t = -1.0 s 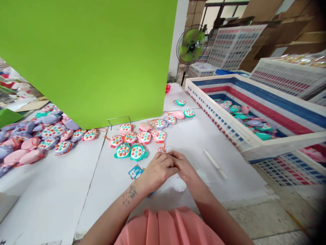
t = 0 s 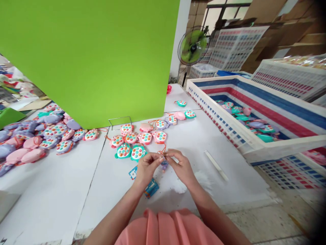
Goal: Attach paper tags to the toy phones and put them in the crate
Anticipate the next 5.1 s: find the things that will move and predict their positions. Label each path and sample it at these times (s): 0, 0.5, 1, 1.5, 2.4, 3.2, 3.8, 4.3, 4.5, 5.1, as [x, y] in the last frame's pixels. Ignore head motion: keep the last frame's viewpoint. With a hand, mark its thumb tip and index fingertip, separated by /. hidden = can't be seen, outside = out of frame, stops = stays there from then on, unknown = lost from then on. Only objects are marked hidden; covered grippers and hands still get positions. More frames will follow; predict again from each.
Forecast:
blue paper tag: hidden [162, 163] [162, 165] [162, 167] [173, 159] hidden hidden hidden hidden hidden
left hand: [164, 158]/[161, 158] [159, 159]/[161, 157] [159, 160]/[162, 158] [161, 161]/[161, 162] [162, 160]/[163, 154] [166, 174]/[173, 167] [162, 167]/[162, 166] [142, 153]/[143, 154] [153, 161]/[156, 163] [140, 168]/[138, 164]
right hand: [167, 157]/[165, 157] [165, 158]/[161, 161] [165, 159]/[162, 162] [167, 160]/[163, 164] [181, 151]/[178, 152] [169, 175]/[166, 154] [160, 172]/[158, 155] [164, 173]/[163, 153] [160, 168]/[154, 156] [170, 156]/[172, 156]

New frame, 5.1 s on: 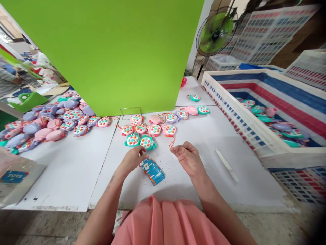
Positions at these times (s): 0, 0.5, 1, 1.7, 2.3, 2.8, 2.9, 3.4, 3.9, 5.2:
pink toy phone: [169, 129] [169, 129] [169, 129] [169, 129] [169, 129] [170, 129] [170, 129] [171, 141] [174, 159] hidden
blue paper tag: [145, 163] [144, 158] [158, 155] [166, 158] [165, 172] [180, 165] [181, 164] [181, 160] [179, 163] hidden
left hand: [148, 157]/[146, 153] [145, 158]/[144, 155] [160, 153]/[159, 154] [164, 155]/[165, 153] [164, 162]/[166, 163] [162, 132]/[164, 131] [162, 131]/[165, 131] [168, 138]/[167, 140] [177, 151]/[173, 152] [186, 170]/[186, 170]
right hand: [180, 148]/[182, 149] [172, 154]/[170, 153] [165, 156]/[163, 156] [169, 156]/[168, 158] [164, 167]/[166, 171] [181, 161]/[181, 167] [183, 161]/[182, 167] [181, 156]/[182, 162] [179, 157]/[181, 163] [177, 157]/[177, 157]

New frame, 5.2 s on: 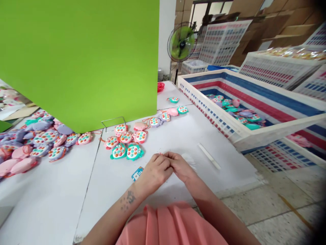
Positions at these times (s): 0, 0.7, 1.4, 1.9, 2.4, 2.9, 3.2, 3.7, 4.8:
pink toy phone: hidden [158, 175] [155, 180] [156, 174] [153, 177] [156, 176] [174, 153] [265, 101] [242, 122]
blue paper tag: hidden hidden [157, 171] [154, 171] [166, 158] [177, 147] [182, 141] hidden hidden
left hand: [171, 171]/[172, 171] [153, 158]/[155, 161] [153, 160]/[154, 166] [152, 160]/[153, 166] [152, 161]/[152, 168] [154, 161]/[155, 167] [153, 160]/[155, 156] [161, 172]/[164, 170] [162, 162]/[164, 166]
right hand: [162, 160]/[163, 160] [161, 160]/[159, 163] [161, 162]/[158, 166] [161, 164]/[158, 167] [162, 165]/[157, 167] [160, 167]/[157, 169] [192, 129]/[190, 131] [220, 113]/[219, 111] [161, 172]/[160, 154]

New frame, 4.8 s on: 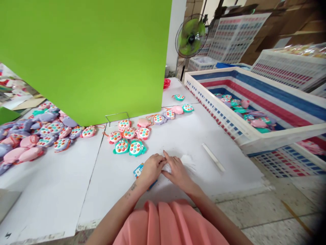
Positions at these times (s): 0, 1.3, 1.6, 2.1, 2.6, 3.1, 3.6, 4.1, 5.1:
blue paper tag: [138, 170] [138, 170] [140, 170] [140, 168] [142, 167] [151, 164] [156, 167] [153, 178] [158, 168]
left hand: [165, 160]/[167, 164] [138, 168]/[135, 164] [139, 171]/[137, 171] [142, 173]/[144, 163] [144, 161]/[144, 160] [151, 159]/[153, 159] [156, 163]/[158, 161] [155, 167]/[159, 168] [129, 148]/[129, 148]
right hand: [163, 169]/[162, 152] [172, 155]/[173, 151] [169, 155]/[166, 155] [165, 160]/[162, 160] [160, 166]/[160, 167] [161, 165]/[160, 168] [160, 165]/[162, 168] [158, 167]/[159, 172] [161, 167]/[163, 172]

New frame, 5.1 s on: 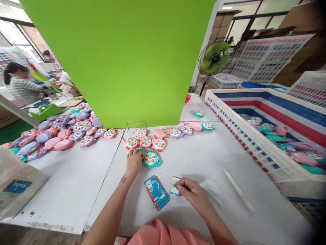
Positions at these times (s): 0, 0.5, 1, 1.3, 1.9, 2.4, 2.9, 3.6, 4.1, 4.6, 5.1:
pink toy phone: [146, 142] [146, 142] [146, 142] [146, 142] [165, 153] [185, 177] [184, 182] [184, 170] stops
blue paper tag: [176, 186] [175, 186] [177, 188] [176, 189] [178, 181] [182, 181] [181, 180] hidden hidden hidden hidden
teal toy phone: [135, 155] [135, 165] stops
left hand: [143, 156]/[144, 156] [138, 151]/[136, 151] [139, 152]/[140, 149] [142, 145]/[140, 147] [163, 149]/[163, 151] [181, 172]/[182, 170] [180, 171]/[182, 174] [190, 190]/[189, 190] [188, 191]/[189, 191] [186, 189]/[186, 189] [183, 178]/[182, 182]
right hand: [176, 186]/[177, 192] [176, 186]/[176, 191] [178, 187]/[179, 193] [177, 188]/[177, 193] [178, 180]/[179, 185] [182, 175]/[183, 181] [183, 173]/[181, 172] [186, 176]/[185, 178] [185, 176]/[184, 178] [185, 176]/[184, 178] [182, 176]/[180, 176]

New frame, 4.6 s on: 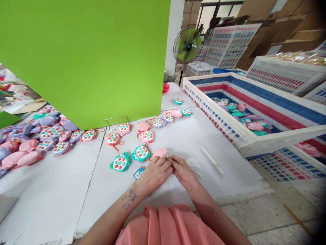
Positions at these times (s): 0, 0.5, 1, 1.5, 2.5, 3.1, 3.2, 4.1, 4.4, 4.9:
pink toy phone: [161, 154] [160, 154] [159, 169] [160, 168] [157, 171] [156, 171] [156, 172] [158, 172] [157, 174] [246, 106]
blue paper tag: hidden hidden hidden [162, 166] [159, 171] [159, 172] [159, 173] [162, 174] [164, 171] hidden
left hand: [169, 171]/[170, 171] [165, 162]/[164, 166] [159, 160]/[158, 160] [157, 165]/[156, 155] [160, 166]/[156, 165] [159, 167]/[156, 166] [160, 167]/[157, 166] [160, 167]/[159, 168] [161, 165]/[161, 161] [162, 170]/[164, 166]
right hand: [167, 160]/[168, 162] [165, 161]/[165, 162] [164, 161]/[161, 164] [166, 161]/[162, 161] [163, 165]/[159, 166] [164, 166]/[159, 167] [164, 166]/[159, 168] [164, 166]/[162, 170] [169, 160]/[167, 162] [256, 103]/[266, 93]

